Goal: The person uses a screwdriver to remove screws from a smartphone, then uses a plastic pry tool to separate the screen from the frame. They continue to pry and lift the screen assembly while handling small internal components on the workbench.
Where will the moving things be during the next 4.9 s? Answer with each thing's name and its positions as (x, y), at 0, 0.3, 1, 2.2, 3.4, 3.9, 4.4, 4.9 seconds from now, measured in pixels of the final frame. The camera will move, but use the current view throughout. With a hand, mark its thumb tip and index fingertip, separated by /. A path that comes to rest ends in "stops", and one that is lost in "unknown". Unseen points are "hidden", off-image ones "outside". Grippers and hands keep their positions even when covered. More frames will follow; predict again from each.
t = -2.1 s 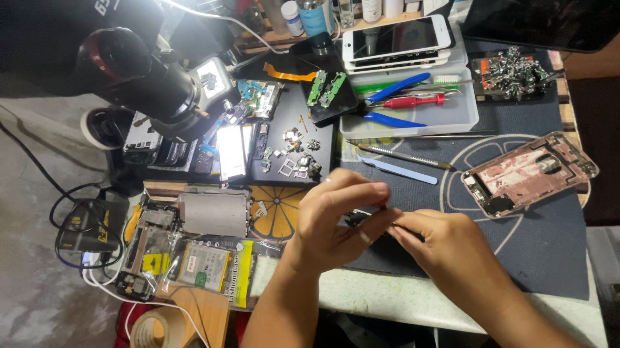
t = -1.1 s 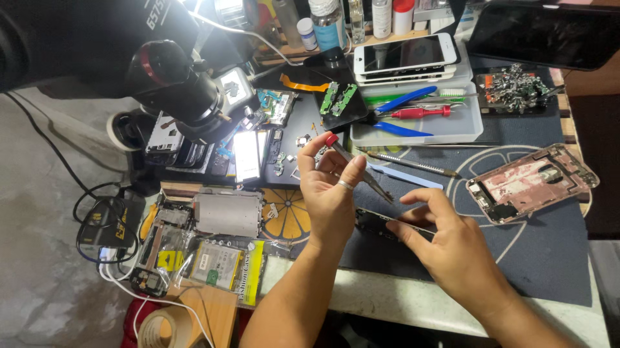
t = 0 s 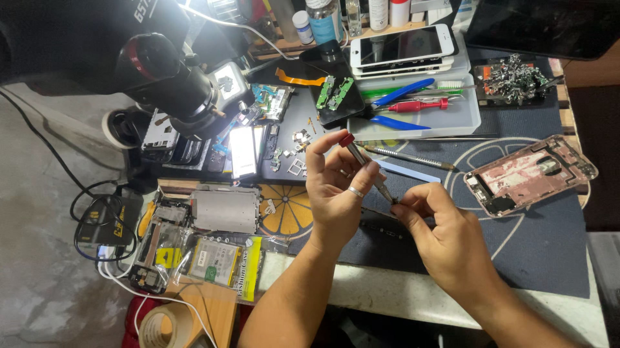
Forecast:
red-capped precision screwdriver: (369, 170) (371, 173) (388, 211) (402, 212) (420, 215) (413, 211) (414, 209) (408, 214)
white phone screen assembly: (389, 230) (400, 227) (381, 227) (378, 232) (387, 238) (384, 235) (381, 232) (377, 232)
left hand: (373, 168)/(347, 133) (373, 166)/(346, 132) (400, 221)/(386, 199) (408, 220)/(393, 202) (402, 220)/(417, 203) (405, 213)/(409, 201) (406, 214)/(404, 194) (411, 223)/(405, 199)
right hand: (400, 212)/(408, 201) (407, 234)/(408, 206) (396, 241)/(397, 230) (392, 238)/(398, 232) (396, 240)/(395, 221) (391, 237)/(391, 225) (391, 237)/(395, 227) (395, 239)/(397, 228)

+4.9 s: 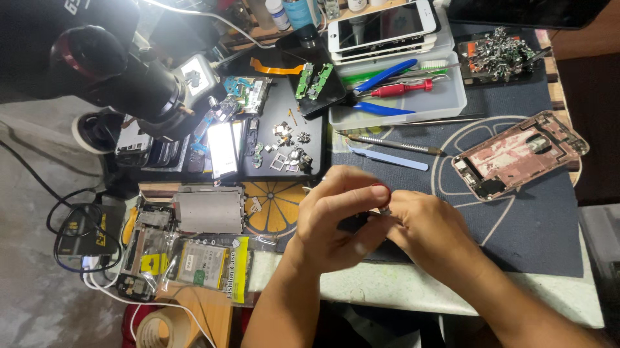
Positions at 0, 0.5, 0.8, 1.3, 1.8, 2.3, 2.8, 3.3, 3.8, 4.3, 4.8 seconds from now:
red-capped precision screwdriver: (385, 204) (381, 200) (384, 202) (378, 198) (351, 182) (347, 169) (348, 170) (351, 170) (353, 170) (342, 165) (328, 157)
white phone screen assembly: (363, 221) (360, 219) (359, 219) (360, 216) (369, 216) (372, 216) (374, 221) (377, 219) (374, 217) (377, 218) (377, 207)
left hand: (390, 214)/(378, 189) (393, 211)/(374, 184) (385, 209)/(372, 184) (385, 209)/(364, 184) (370, 184)/(325, 154) (352, 158)/(314, 129) (351, 157)/(312, 129) (363, 161)/(322, 133) (369, 164)/(328, 134) (345, 153)/(308, 128) (323, 144)/(286, 125)
right hand: (383, 227)/(384, 216) (380, 226)/(385, 219) (380, 224)/(389, 218) (379, 223)/(387, 221) (375, 227)/(376, 219) (374, 233)/(378, 196) (397, 214)/(394, 206) (394, 208)/(398, 206) (379, 208)/(402, 211) (415, 232)/(411, 220) (423, 212)/(415, 207)

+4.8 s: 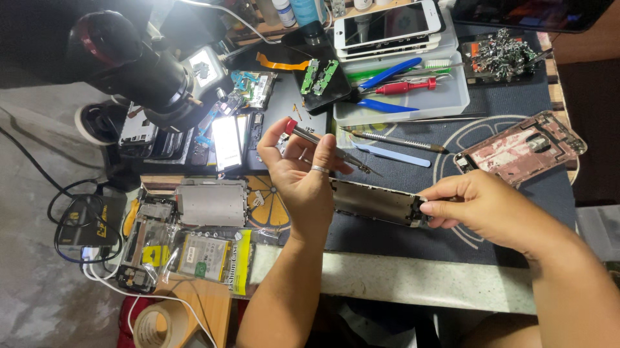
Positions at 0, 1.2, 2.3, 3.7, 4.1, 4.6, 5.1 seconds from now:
red-capped precision screwdriver: (332, 151) (311, 154) (313, 156) (311, 155) (308, 153) (319, 145) (380, 163)
white phone screen assembly: (378, 203) (377, 201) (374, 205) (376, 224) (373, 219) (370, 227) (375, 238)
thin metal screen backplate: (374, 202) (374, 200) (371, 204) (373, 222) (368, 218) (367, 227) (370, 238)
left hand: (328, 138)/(292, 119) (301, 146)/(261, 130) (304, 146)/(262, 129) (295, 145)/(254, 128) (292, 145)/(252, 123) (297, 141)/(260, 127) (369, 161)/(365, 156)
right hand: (424, 208)/(415, 203) (423, 198)/(408, 188) (413, 217)/(408, 191) (407, 243)/(409, 214) (376, 248)/(379, 194) (380, 255)/(379, 205) (397, 271)/(384, 220)

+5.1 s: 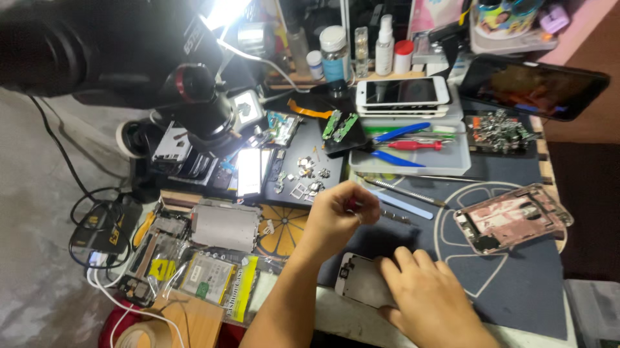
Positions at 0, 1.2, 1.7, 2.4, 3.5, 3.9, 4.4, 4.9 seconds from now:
red-capped precision screwdriver: (385, 213) (389, 225) stops
light blue tweezers: (402, 204) (409, 212) (346, 214) (301, 284) (313, 296) (314, 298) (308, 293) (305, 293)
thin metal screen backplate: (369, 282) (370, 290) (376, 280) (375, 293) stops
left hand: (376, 211)/(373, 205) (387, 207)/(388, 206) (355, 214)/(352, 194) (301, 293)/(296, 280) (325, 305)/(310, 301) (326, 305)/(310, 302) (320, 301)/(305, 296) (315, 299)/(300, 295)

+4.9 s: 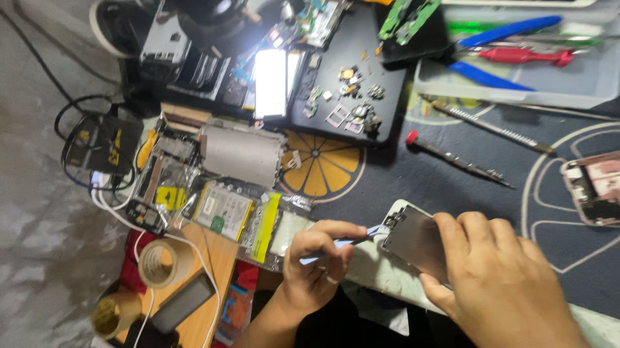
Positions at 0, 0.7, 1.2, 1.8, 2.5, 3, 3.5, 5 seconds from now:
white phone screen assembly: (424, 245) (422, 245) (422, 242) (422, 246) (420, 246) (419, 248) (419, 244) (448, 246)
light blue tweezers: (339, 244) (359, 239) (360, 237) (352, 225) (350, 235) (349, 235) (347, 230) (342, 228)
thin metal screen backplate: (420, 244) (417, 243) (417, 242) (416, 244) (416, 244) (415, 246) (415, 241) (440, 239)
left hand: (350, 249)/(332, 245) (372, 237)/(359, 235) (374, 238)/(362, 236) (363, 231)/(348, 226) (365, 236)/(349, 233) (364, 233)/(349, 232) (360, 234)/(343, 230) (353, 231)/(337, 230)
right hand: (428, 278)/(446, 216) (428, 278)/(443, 218) (428, 279)/(444, 217) (429, 280)/(445, 218) (428, 283)/(442, 220) (430, 282)/(440, 223) (429, 276)/(441, 222) (458, 229)/(453, 211)

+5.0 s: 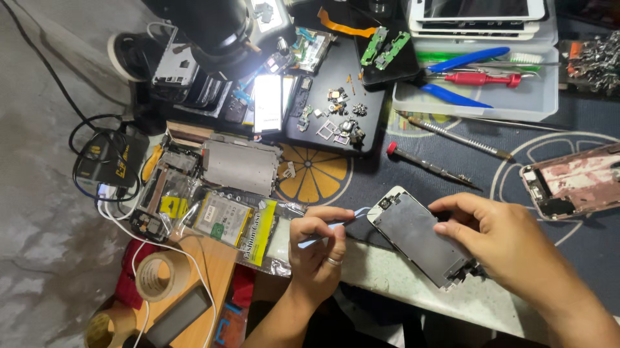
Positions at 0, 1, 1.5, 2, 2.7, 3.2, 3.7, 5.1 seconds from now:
white phone screen assembly: (424, 238) (421, 234) (421, 234) (421, 234) (420, 256) (445, 264) (442, 268) (429, 260)
light blue tweezers: (332, 226) (333, 225) (332, 225) (317, 216) (385, 186) (400, 205) stops
thin metal screen backplate: (420, 236) (415, 231) (414, 217) (403, 205) (423, 237) (420, 227) (415, 207) (390, 193)
left hand: (342, 228)/(328, 227) (341, 226)/(327, 224) (339, 225)/(326, 222) (330, 206)/(337, 199) (368, 187)/(375, 176) (405, 238)/(415, 216) (394, 224)/(405, 213) (383, 210)/(379, 213)
right hand: (435, 226)/(431, 211) (448, 231)/(428, 222) (441, 214)/(425, 197) (420, 202)/(413, 182) (475, 240)/(446, 224) (451, 217)/(432, 210) (426, 210)/(419, 190) (418, 218)/(417, 197)

